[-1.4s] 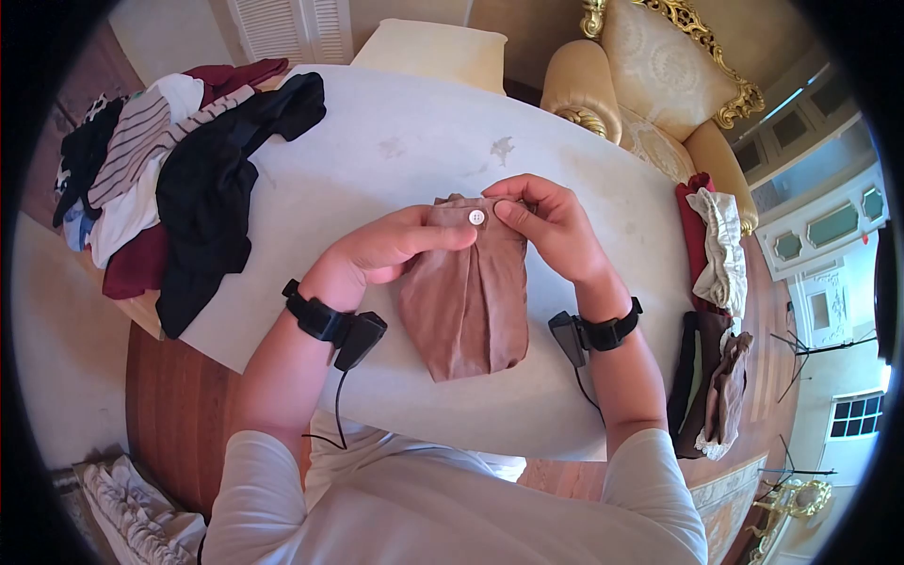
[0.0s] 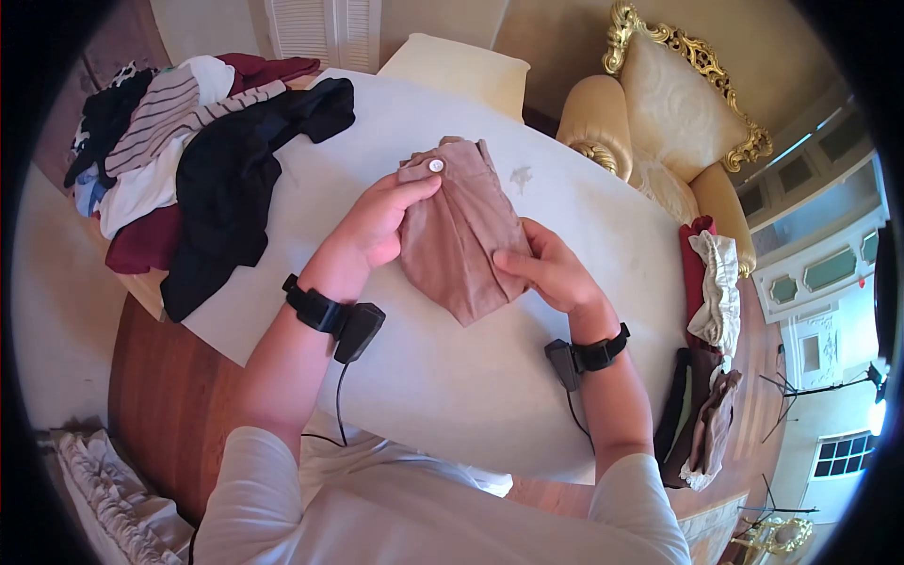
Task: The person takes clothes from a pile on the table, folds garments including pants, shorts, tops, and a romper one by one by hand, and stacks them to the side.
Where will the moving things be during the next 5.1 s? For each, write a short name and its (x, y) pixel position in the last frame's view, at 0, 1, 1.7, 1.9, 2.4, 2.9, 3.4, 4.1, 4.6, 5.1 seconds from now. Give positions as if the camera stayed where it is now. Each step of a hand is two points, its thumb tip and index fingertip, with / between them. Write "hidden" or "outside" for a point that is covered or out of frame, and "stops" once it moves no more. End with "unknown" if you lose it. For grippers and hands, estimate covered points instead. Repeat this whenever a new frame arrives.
folded brown shorts with white button: (459, 230) (459, 203) (458, 220) (472, 275) (497, 275) (525, 220) (528, 219) (541, 218) (652, 263) (762, 249)
left hand: (438, 174)/(452, 166) (415, 156)/(423, 141) (431, 168)/(445, 152) (473, 213)/(492, 204) (496, 239)/(503, 223) (480, 238)/(493, 216) (465, 187)/(490, 197) (466, 207)/(478, 207) (468, 214)/(475, 224) (471, 220)/(476, 225)
right hand: (494, 266)/(491, 236) (537, 221)/(509, 206) (521, 257)/(504, 229) (510, 246)/(492, 228) (532, 225)/(532, 208) (585, 194)/(580, 181) (593, 200)/(584, 182) (580, 209)/(582, 189) (693, 266)/(700, 245) (770, 286)/(773, 288)

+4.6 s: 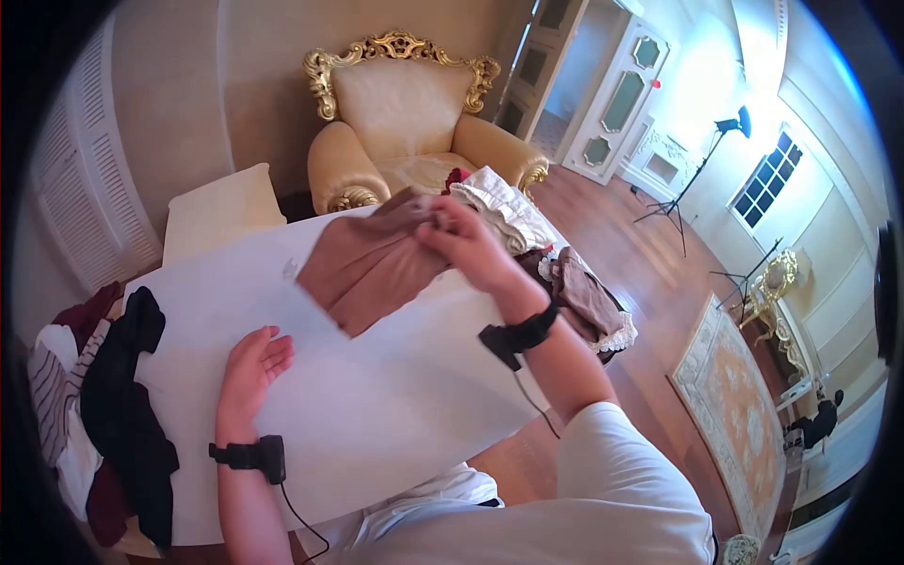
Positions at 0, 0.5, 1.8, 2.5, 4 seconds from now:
folded brown shorts with white button: (373, 263) (505, 152) (496, 194) (500, 199) (499, 210)
right hand: (421, 230)/(418, 210) (537, 169)/(544, 167) (531, 199)/(533, 195) (498, 226)/(529, 225) (447, 316)/(460, 291)

